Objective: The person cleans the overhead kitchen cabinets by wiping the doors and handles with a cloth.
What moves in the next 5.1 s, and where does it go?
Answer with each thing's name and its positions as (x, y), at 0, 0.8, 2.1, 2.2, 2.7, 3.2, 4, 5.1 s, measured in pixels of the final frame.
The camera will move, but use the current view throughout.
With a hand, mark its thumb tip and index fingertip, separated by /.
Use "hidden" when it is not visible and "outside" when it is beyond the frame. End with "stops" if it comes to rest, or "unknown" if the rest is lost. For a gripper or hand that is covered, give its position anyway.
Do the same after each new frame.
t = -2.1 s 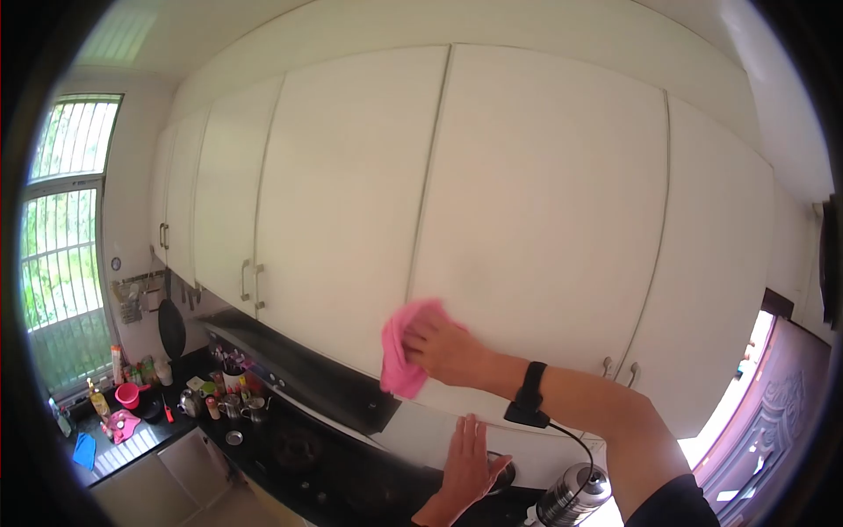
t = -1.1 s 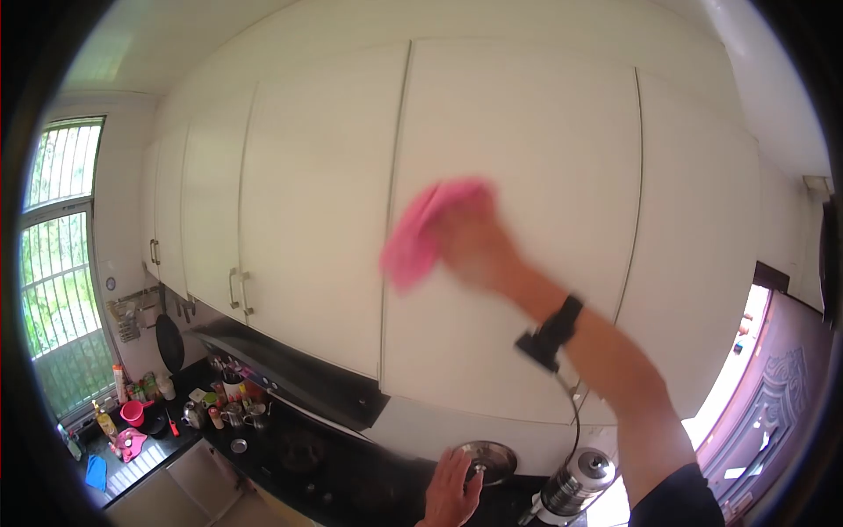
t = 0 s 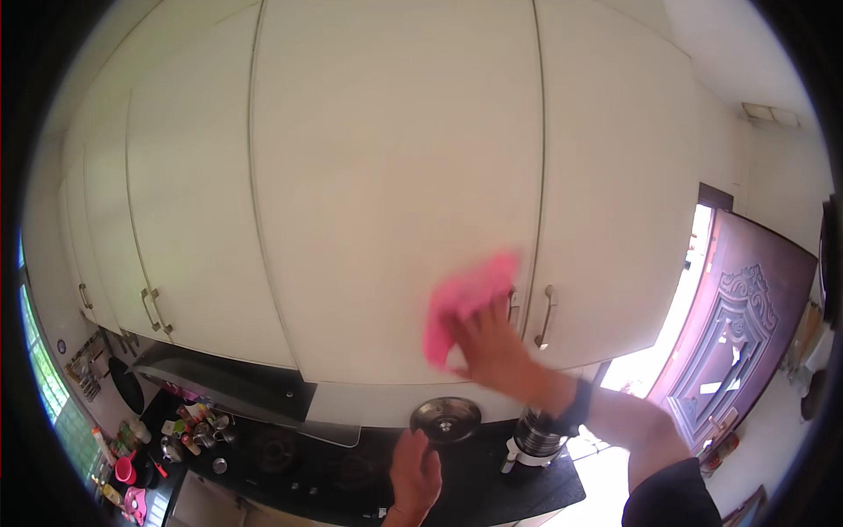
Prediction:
pink cleaning cloth: (468, 300) (464, 373) (541, 300) (544, 304) (549, 180) (519, 294) (532, 378) (552, 369)
left hand: (435, 455)/(425, 439) (496, 420)/(461, 376) (576, 355)/(550, 292) (584, 354)/(558, 284) (596, 262)/(573, 193) (591, 376)/(557, 308) (574, 434)/(553, 384) (596, 419)/(581, 371)
right hand: (455, 368)/(450, 317) (447, 396)/(444, 362) (506, 324)/(519, 293) (513, 325)/(526, 294) (531, 202)/(532, 177) (529, 312)/(510, 296) (541, 375)/(516, 364) (554, 396)/(547, 370)

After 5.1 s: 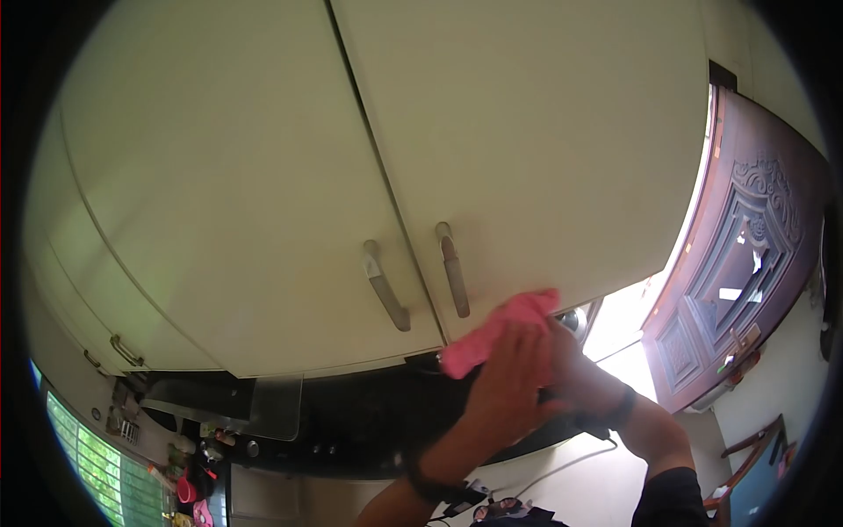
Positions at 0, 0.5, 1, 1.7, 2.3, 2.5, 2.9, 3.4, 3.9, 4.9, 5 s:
pink cleaning cloth: (498, 332) (447, 342) (622, 300) (500, 343) (633, 313) (653, 297) (627, 302) (586, 325) (613, 313) (515, 352) (568, 330)
left hand: (567, 406)/(542, 335) (506, 416)/(463, 360) (641, 371)/(637, 309) (543, 406)/(514, 356) (652, 372)/(647, 311) (652, 372)/(651, 319) (507, 418)/(508, 395) (494, 439)/(497, 424) (447, 445)/(448, 433) (397, 466)/(394, 453) (390, 467)/(387, 455)
right hand: (507, 368)/(492, 331) (453, 386)/(432, 350) (602, 337)/(599, 303) (501, 389)/(488, 354) (608, 327)/(622, 296) (638, 294)/(654, 278) (648, 276)/(642, 272) (605, 294)/(595, 291) (637, 281)/(620, 282) (541, 317)/(527, 327) (586, 295)/(570, 302)

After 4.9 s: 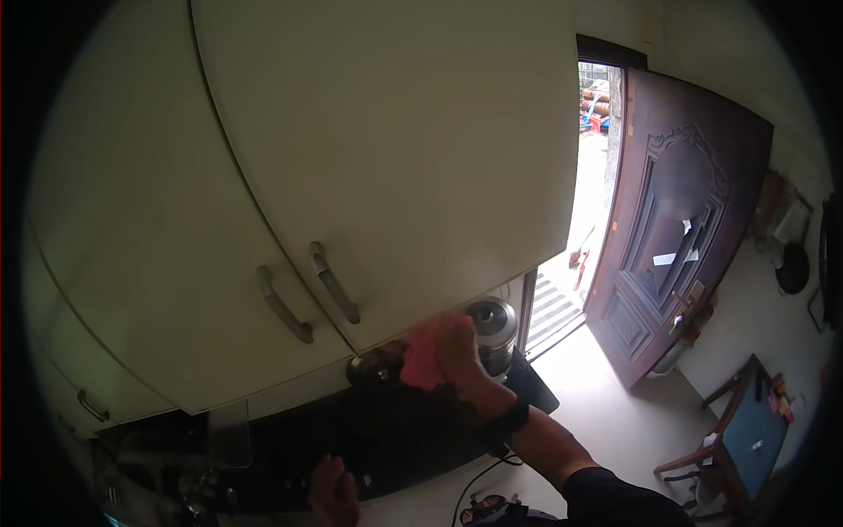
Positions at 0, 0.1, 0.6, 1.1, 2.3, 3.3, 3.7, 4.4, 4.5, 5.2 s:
pink cleaning cloth: (427, 350) (478, 322) (399, 367) (376, 375) (484, 321) (379, 377) (356, 411) (367, 432) (371, 437) (310, 400)
left hand: (345, 475)/(339, 463) (340, 478)/(334, 466) (338, 473)/(332, 460) (337, 477)/(331, 466) (354, 463)/(349, 451) (341, 484)/(333, 473) (331, 497)/(324, 487) (348, 433)/(368, 424) (355, 433)/(368, 425) (267, 413)/(277, 389)
right hand: (444, 313)/(435, 325) (488, 286)/(475, 296) (418, 326)/(414, 337) (386, 345)/(386, 349) (489, 292)/(486, 302) (381, 339)/(374, 347) (352, 385)/(349, 401) (374, 418)/(381, 421) (382, 407)/(387, 408) (455, 122)/(449, 146)

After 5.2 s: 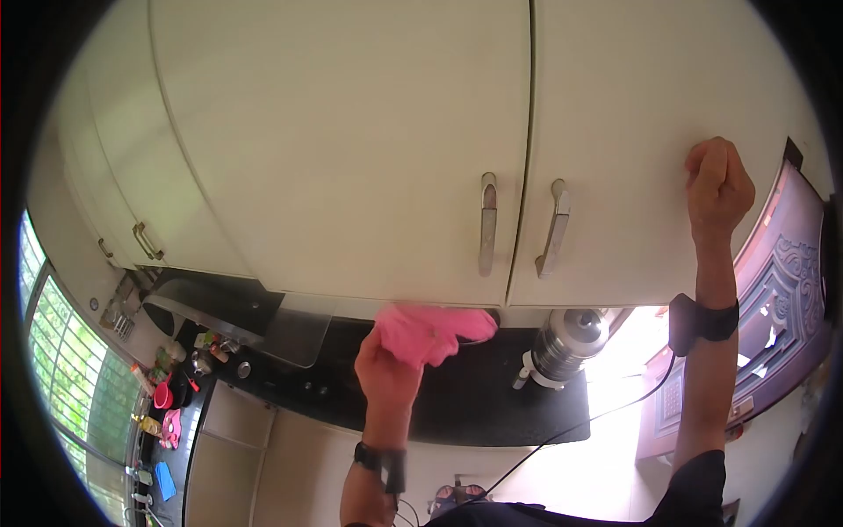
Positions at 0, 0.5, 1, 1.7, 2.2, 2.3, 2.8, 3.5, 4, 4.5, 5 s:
pink cleaning cloth: (424, 332) (375, 324) (395, 329) (381, 332) (446, 331) (434, 332) (501, 328) (520, 328) (498, 322) (432, 313) (494, 328)
left hand: (368, 326)/(393, 306) (340, 297)/(351, 303) (349, 300)/(367, 294) (356, 298)/(370, 308) (409, 305)/(430, 315) (386, 304)/(405, 315) (460, 303)/(484, 318) (473, 303)/(497, 310) (463, 299)/(486, 309) (421, 297)/(445, 307) (478, 305)/(503, 317)
right hand: (712, 149)/(697, 165) (707, 169)/(695, 179) (712, 175)/(696, 175) (708, 175)/(694, 175) (709, 173)/(695, 181) (710, 170)/(696, 180) (706, 163)/(694, 176) (704, 157)/(692, 172) (703, 156)/(694, 170) (703, 154)/(693, 168) (701, 166)/(692, 173)

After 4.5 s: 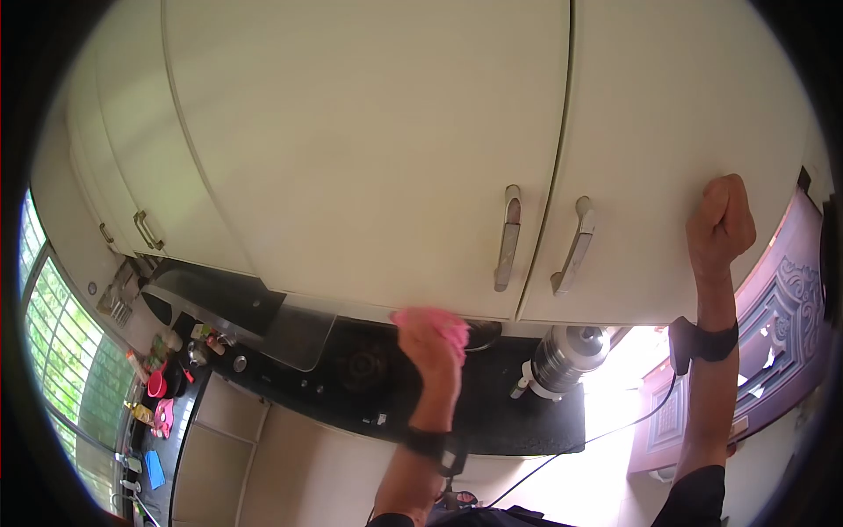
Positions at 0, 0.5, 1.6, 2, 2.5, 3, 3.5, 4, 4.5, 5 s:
pink cleaning cloth: (437, 327) (499, 345) (284, 301) (262, 293) (236, 257) (241, 254) (249, 271) (179, 134) hidden hidden
left hand: (427, 309)/(451, 320) (484, 320)/(509, 334) (275, 285)/(285, 292) (296, 281)/(286, 274) (284, 259)/(276, 245) (295, 265)/(288, 256) (305, 281)/(297, 275) (230, 138)/(216, 120) unknown
right hand: (724, 183)/(713, 196) (721, 193)/(711, 200) (720, 197)/(712, 205) (722, 195)/(718, 208) (722, 193)/(717, 204) (717, 195)/(714, 205) (709, 194)/(709, 204) (710, 197)/(708, 215) (710, 205)/(712, 217) (715, 203)/(713, 222)

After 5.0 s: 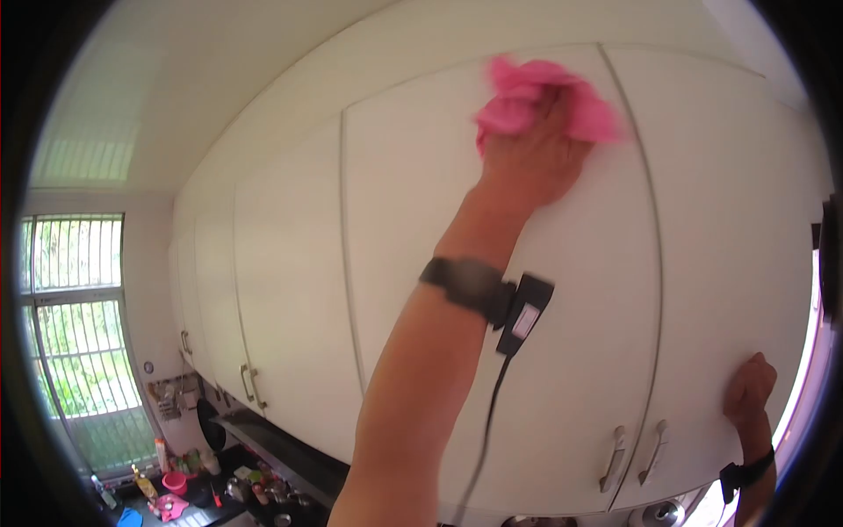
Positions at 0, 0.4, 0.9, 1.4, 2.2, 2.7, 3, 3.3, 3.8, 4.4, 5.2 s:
pink cleaning cloth: (540, 103) (363, 118) (345, 236) (342, 177) (334, 136) (319, 217) (341, 324) (356, 415) (383, 492) (400, 507) (373, 473)
left hand: (577, 126)/(565, 103) (398, 116)/(399, 114) (377, 234)/(383, 245) (369, 149)/(357, 162) (346, 111)/(343, 114) (309, 192)/(313, 191) (337, 306)/(338, 303) (360, 415)/(350, 406) (389, 481)/(385, 480) (404, 491)/(393, 492) (391, 470)/(392, 470)
right hand: (745, 374)/(745, 388) (747, 369)/(745, 381) (757, 359)/(755, 372) (758, 363)/(756, 376) (760, 375)/(757, 387) (754, 379)/(752, 390) (750, 383)/(748, 393) (746, 384)/(743, 397) (743, 387)/(742, 392) (738, 381)/(740, 389) (742, 381)/(741, 398)

